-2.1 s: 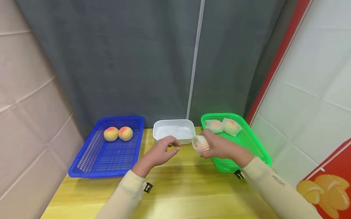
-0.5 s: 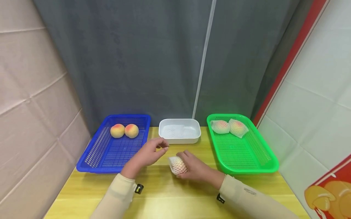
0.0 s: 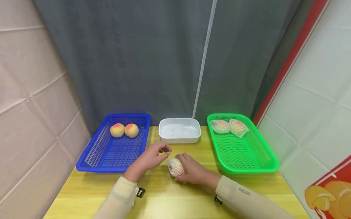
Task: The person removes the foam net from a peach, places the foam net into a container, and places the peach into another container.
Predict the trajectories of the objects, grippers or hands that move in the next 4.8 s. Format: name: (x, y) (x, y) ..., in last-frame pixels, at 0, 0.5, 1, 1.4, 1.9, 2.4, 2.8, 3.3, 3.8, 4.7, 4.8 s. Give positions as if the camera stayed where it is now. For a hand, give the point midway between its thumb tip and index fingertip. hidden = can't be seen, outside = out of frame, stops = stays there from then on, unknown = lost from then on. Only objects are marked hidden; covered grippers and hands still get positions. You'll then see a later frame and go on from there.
yellow-pink peach: (177, 168) (179, 170) (181, 170) (181, 170) (181, 170) (181, 170) (180, 170) (185, 161) stops
white foam net: (175, 167) (178, 170) (181, 170) (181, 170) (182, 170) (180, 170) (180, 170) (184, 161) (185, 158) stops
left hand: (170, 154) (171, 156) (169, 158) (167, 160) (168, 161) (169, 162) (169, 163) (168, 161) (172, 159) (175, 159) (175, 159)
right hand: (175, 169) (178, 166) (188, 163) (191, 163) (185, 169) (181, 172) (180, 172) (186, 163) stops

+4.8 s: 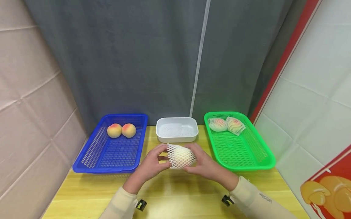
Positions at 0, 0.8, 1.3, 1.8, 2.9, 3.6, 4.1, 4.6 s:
yellow-pink peach: (182, 157) (178, 157) (175, 157) (172, 157) (168, 158) (166, 159) stops
white foam net: (180, 156) (179, 157) (179, 156) (180, 155) (183, 139) (183, 117) (179, 118) (178, 127)
right hand: (182, 160) (179, 161) (179, 160) (182, 161) (189, 139) (189, 116) (187, 116) (183, 126)

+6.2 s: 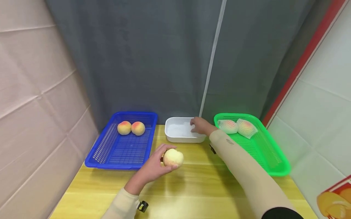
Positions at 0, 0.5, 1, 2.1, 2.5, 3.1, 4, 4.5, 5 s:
yellow-pink peach: (173, 158) (173, 159) (171, 157) (163, 153) (141, 140) (128, 132) (122, 129) (121, 128) (121, 134)
left hand: (177, 159) (177, 159) (175, 157) (165, 153) (141, 139) (128, 133) (123, 129) (121, 128) (120, 133)
right hand: (192, 129) (194, 127) (196, 140) (199, 165) (200, 166) (200, 169) (200, 171) stops

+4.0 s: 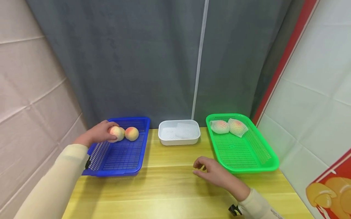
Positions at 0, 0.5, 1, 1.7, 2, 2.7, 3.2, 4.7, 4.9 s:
yellow-pink peach: (115, 134) (114, 133) (114, 139) (114, 144) stops
left hand: (116, 134) (114, 134) (113, 139) (113, 143) (113, 143) (114, 138) (128, 129) (178, 164) (182, 163)

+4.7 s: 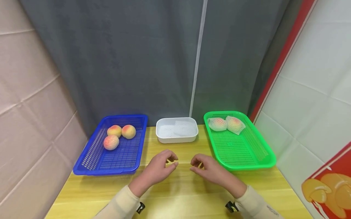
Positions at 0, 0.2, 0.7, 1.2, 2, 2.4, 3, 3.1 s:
left hand: (177, 163) (181, 162) (197, 157) (210, 154) (235, 162) stops
right hand: (191, 168) (196, 164) (209, 155) (222, 149) (231, 142) (234, 138) (236, 121) (235, 120)

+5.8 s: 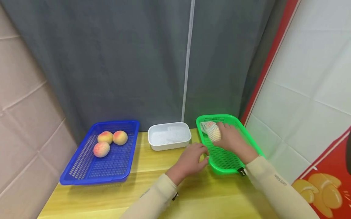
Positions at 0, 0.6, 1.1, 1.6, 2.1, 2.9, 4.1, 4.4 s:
peach wrapped in white foam net: (214, 133) (195, 143) (179, 152) (174, 156) (171, 160) (171, 168) (174, 168) (174, 168)
left hand: (208, 158) (170, 152) (161, 155) (156, 155) (156, 155) (155, 157) (160, 164) (159, 165)
right hand: (216, 134) (195, 145) (178, 155) (173, 158) (171, 163) (171, 169) (177, 166) (180, 165)

